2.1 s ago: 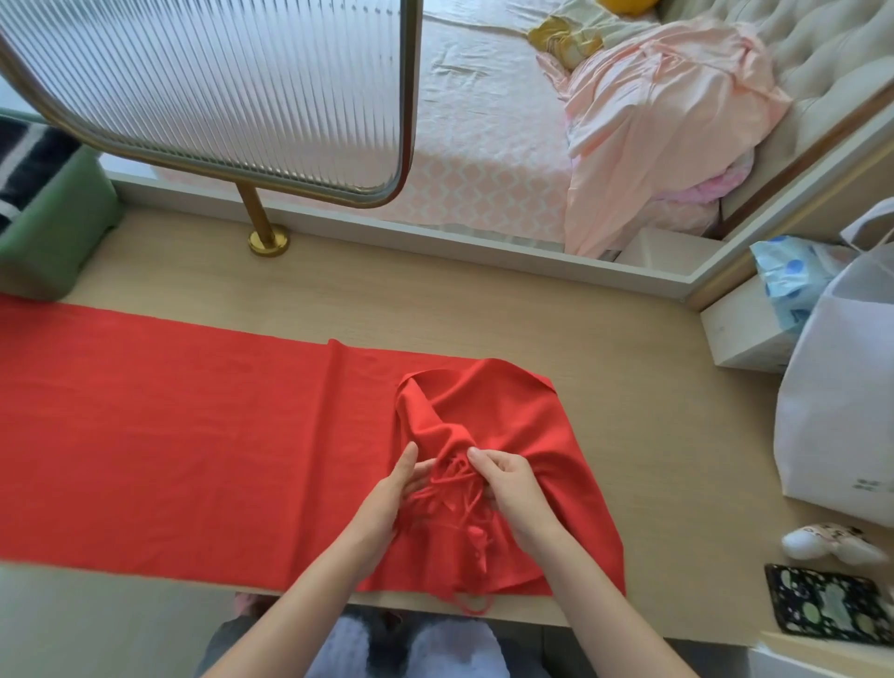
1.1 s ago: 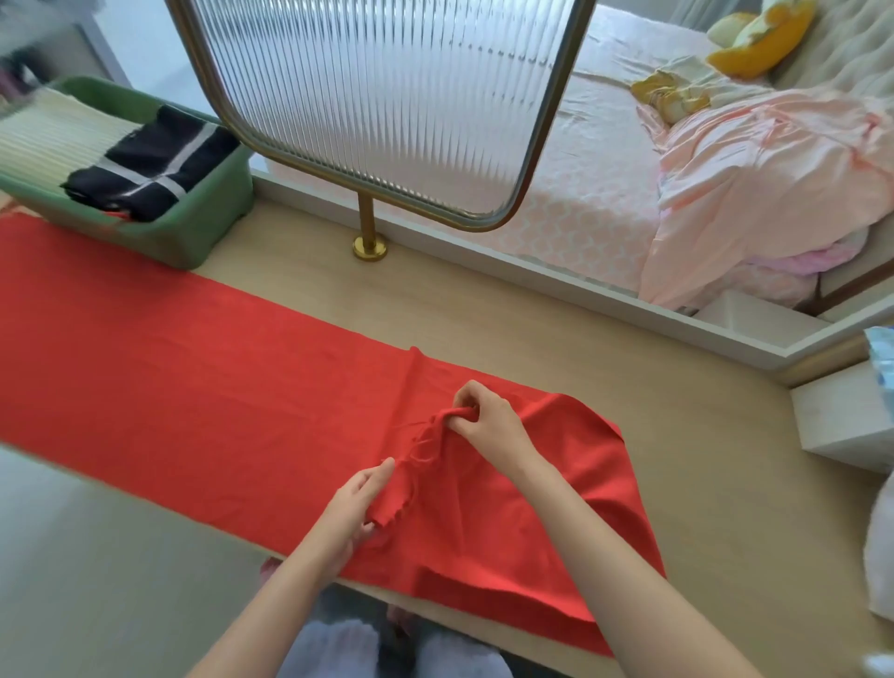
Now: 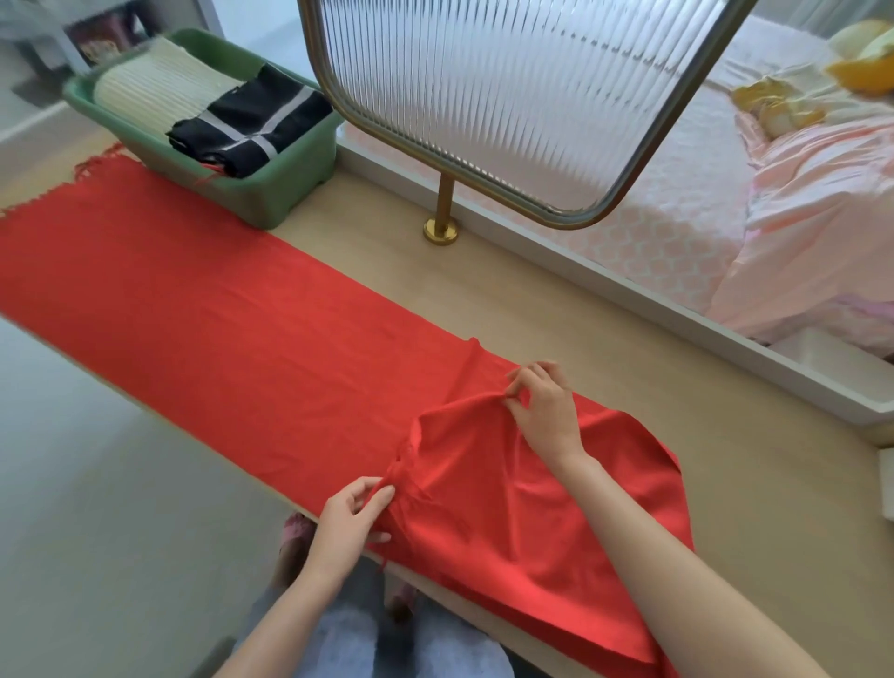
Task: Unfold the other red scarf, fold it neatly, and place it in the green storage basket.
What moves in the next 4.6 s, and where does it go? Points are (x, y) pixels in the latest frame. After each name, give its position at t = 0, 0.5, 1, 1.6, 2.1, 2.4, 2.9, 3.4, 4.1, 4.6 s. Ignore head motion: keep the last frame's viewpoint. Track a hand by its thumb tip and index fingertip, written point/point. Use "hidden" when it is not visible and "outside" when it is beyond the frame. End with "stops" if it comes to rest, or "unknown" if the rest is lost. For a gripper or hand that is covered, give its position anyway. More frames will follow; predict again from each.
red fringed scarf: (356, 405) (362, 403) (347, 390) (343, 392) (344, 393) (334, 388) (331, 384) (342, 387) (344, 387) (336, 388)
left hand: (390, 489)/(397, 488) (376, 493)/(367, 489) (342, 488)/(359, 495) (358, 498)/(360, 496) (347, 483)/(352, 484) (311, 487)/(345, 494) (300, 492)/(318, 481) (289, 490)/(305, 482) (288, 508)/(307, 500) (323, 478)/(340, 491)
right hand: (510, 403)/(511, 397) (500, 418)/(493, 405) (472, 401)/(475, 395) (473, 393)/(486, 400) (469, 378)/(478, 358) (349, 495)/(378, 468) (302, 426)/(297, 427) (323, 554)/(342, 515) (337, 538)/(340, 515) (334, 496)/(332, 496)

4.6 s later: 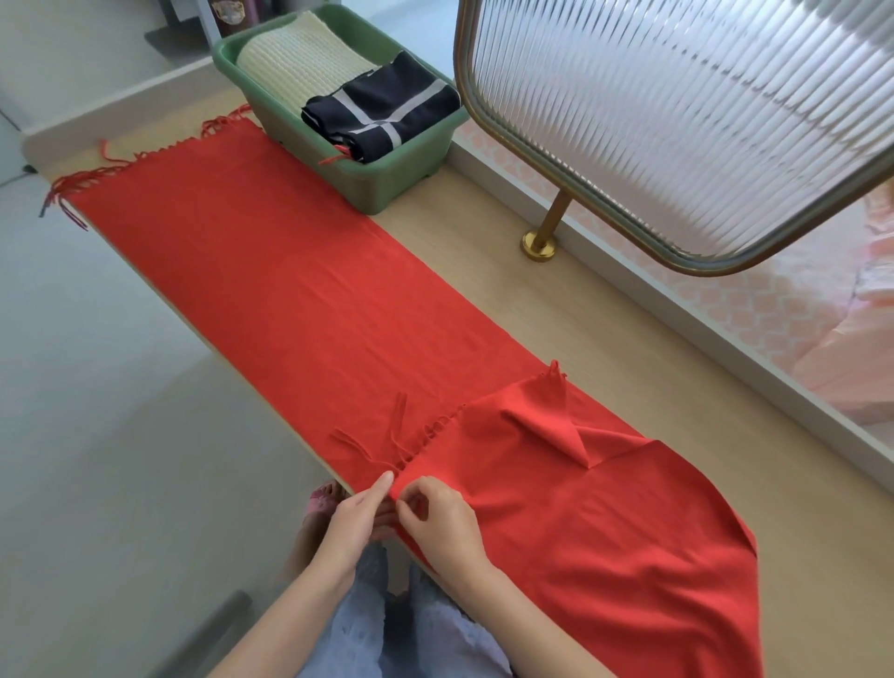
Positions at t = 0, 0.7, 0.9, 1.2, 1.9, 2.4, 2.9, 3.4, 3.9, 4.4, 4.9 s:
red fringed scarf: (419, 391) (421, 399) (423, 395) (416, 382) (270, 292) (188, 208) (198, 215) (206, 217) (196, 216) (215, 231) (239, 256)
left hand: (392, 479)/(406, 495) (417, 507)/(420, 500) (411, 489)/(413, 482) (372, 462)/(372, 448) (179, 294)/(192, 289) (46, 180)/(52, 173) (81, 193)/(88, 197) (77, 181)/(74, 177) (84, 189)/(43, 181) (158, 216)/(152, 196) (178, 229)/(172, 214)
right hand: (402, 501)/(399, 500) (541, 386)/(548, 381) (536, 363)/(525, 351) (519, 310)/(499, 293) (307, 138)/(286, 128) (189, 31)/(181, 31) (219, 96)/(207, 91) (244, 113)/(237, 105) (218, 129)/(210, 104) (216, 211)/(241, 189) (246, 238)/(272, 217)

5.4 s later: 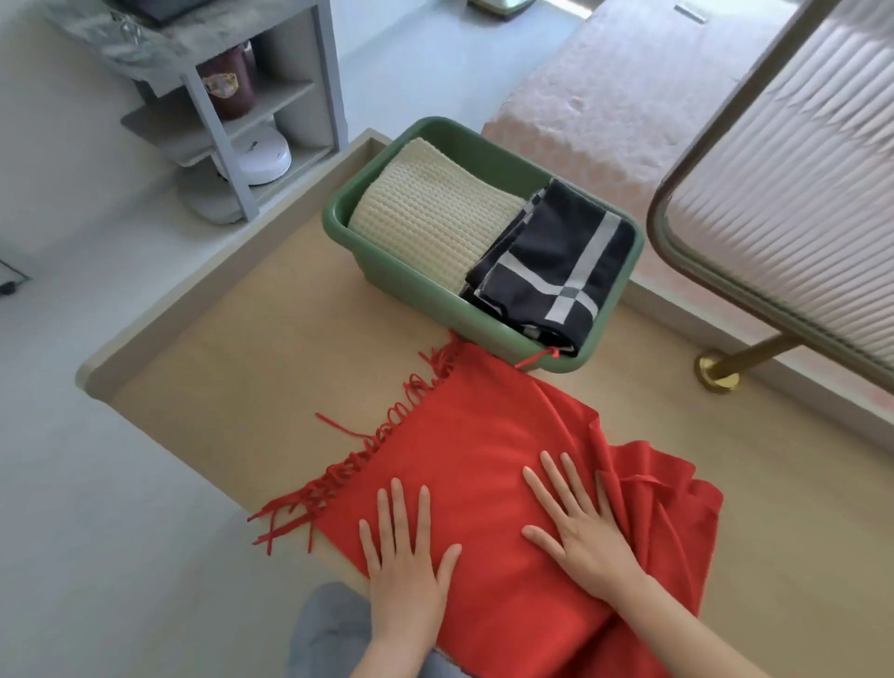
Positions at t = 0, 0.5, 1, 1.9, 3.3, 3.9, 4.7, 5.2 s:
red fringed scarf: (510, 524) (639, 582) (653, 594) (658, 573) (649, 552) (652, 566) (693, 607) (712, 616)
left hand: (448, 532)/(413, 494) (592, 604)/(533, 555) (620, 498)/(592, 450) (604, 459)/(598, 425) (620, 406)/(620, 384) (614, 540)/(605, 489) (690, 597)/(694, 553) (739, 606)/(726, 559)
right hand: (527, 527)/(529, 467) (651, 588)/(644, 528) (713, 492)/(706, 480) (711, 463)/(720, 467) (687, 454)/(687, 436) (690, 575)/(716, 526) outside outside

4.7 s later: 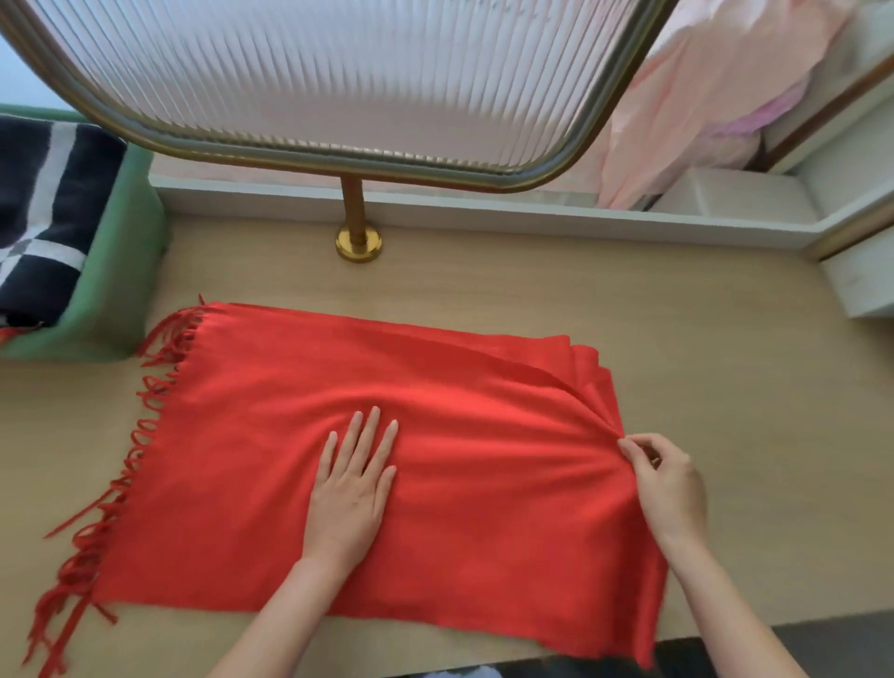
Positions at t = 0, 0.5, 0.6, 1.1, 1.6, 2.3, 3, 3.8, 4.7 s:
red fringed scarf: (391, 475) (413, 471) (396, 474) (429, 469) (436, 468) (416, 467) (443, 451) (441, 463) (470, 464)
left hand: (388, 467)/(388, 425) (426, 448)/(417, 411) (460, 444)/(455, 405) (476, 440)/(472, 397) (480, 441)/(475, 396) (483, 436)/(476, 396) (532, 410)/(541, 389) (530, 434)/(517, 388) (529, 434)/(511, 386)
right hand: (623, 442)/(618, 447) (618, 416)/(611, 387) (599, 408)/(579, 380) (691, 385)/(691, 383) (640, 412)/(642, 378) (663, 408)/(675, 408) (564, 469)/(551, 431) (701, 462)/(699, 448) (665, 518)/(711, 518)

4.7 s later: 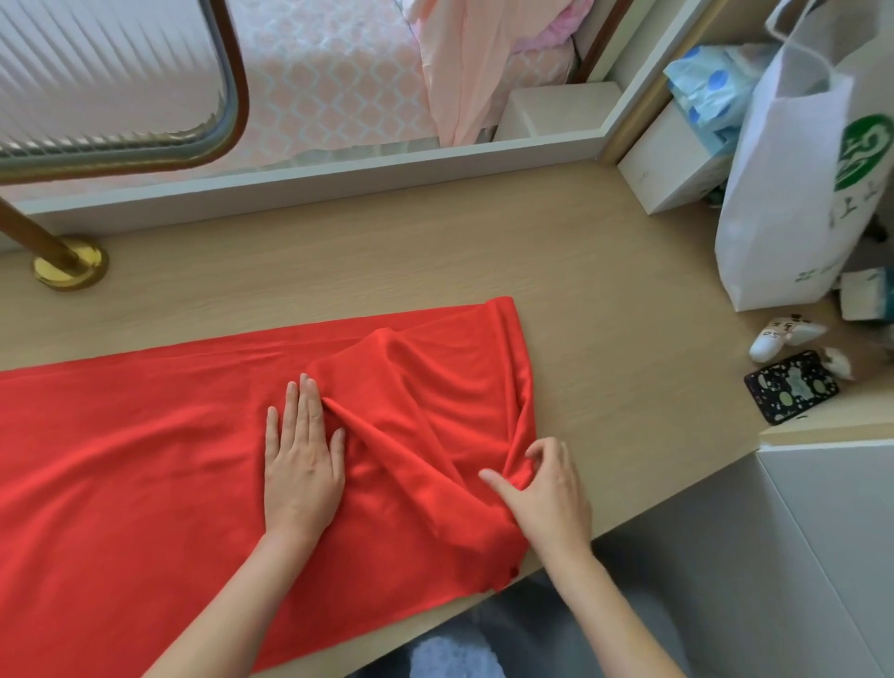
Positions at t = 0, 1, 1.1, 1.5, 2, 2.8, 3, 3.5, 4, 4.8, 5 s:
red fringed scarf: (258, 489) (290, 482) (295, 481) (301, 480) (311, 478) (336, 469) (344, 461) (357, 454) (380, 455) (402, 442) (404, 442)
left hand: (335, 429)/(305, 383) (336, 428)/(304, 384) (336, 429)/(309, 386) (339, 429)/(318, 386) (379, 403)/(366, 364) (379, 402)/(367, 362) (380, 404)/(366, 364) (470, 427)/(460, 387) (472, 431)/(460, 387) (524, 472)/(517, 425) (525, 472)/(517, 426)
right hand: (487, 470)/(529, 456) (606, 424)/(608, 433) (635, 427)/(635, 435) (552, 390)/(556, 368) (506, 346)/(500, 326) (590, 303)/(599, 289) (604, 372)/(625, 368) (600, 447)/(608, 449) (688, 442)/(693, 444) (668, 487)/(668, 501) (688, 496)/(684, 506)

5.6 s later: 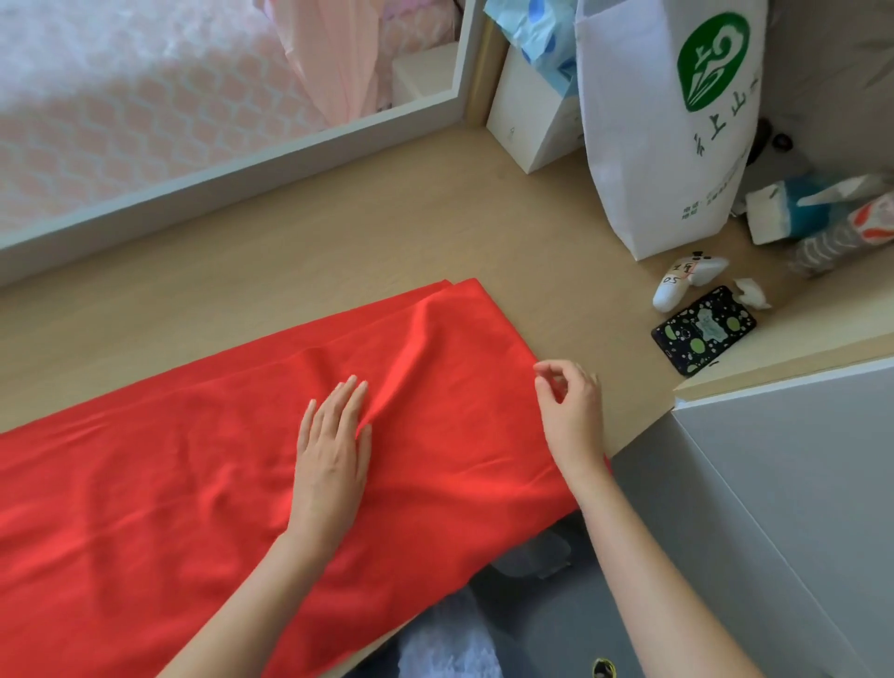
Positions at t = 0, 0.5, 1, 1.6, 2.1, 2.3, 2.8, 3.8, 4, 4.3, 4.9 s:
red fringed scarf: (251, 503) (257, 503) (276, 482) (281, 479) (283, 480) (285, 482) (270, 494) (182, 537) (175, 540) (171, 535) (168, 528)
left hand: (363, 423)/(363, 385) (327, 359)/(318, 330) (320, 351)/(316, 347) (320, 349)/(318, 337) (312, 338)/(313, 337) (313, 336)/(313, 335) (272, 355)/(270, 341) (80, 445)/(72, 430) (80, 436)/(71, 430) (56, 415)/(47, 417) (47, 420)/(31, 410)
right hand: (541, 377)/(533, 365) (467, 290)/(476, 287) (484, 288)/(496, 263) (490, 289)/(507, 278) (493, 298)/(519, 302) (502, 314)/(516, 318) (433, 321)/(427, 304) (198, 388)/(198, 373) (215, 379)/(213, 373) (200, 350)/(203, 343) (196, 369)/(193, 356)

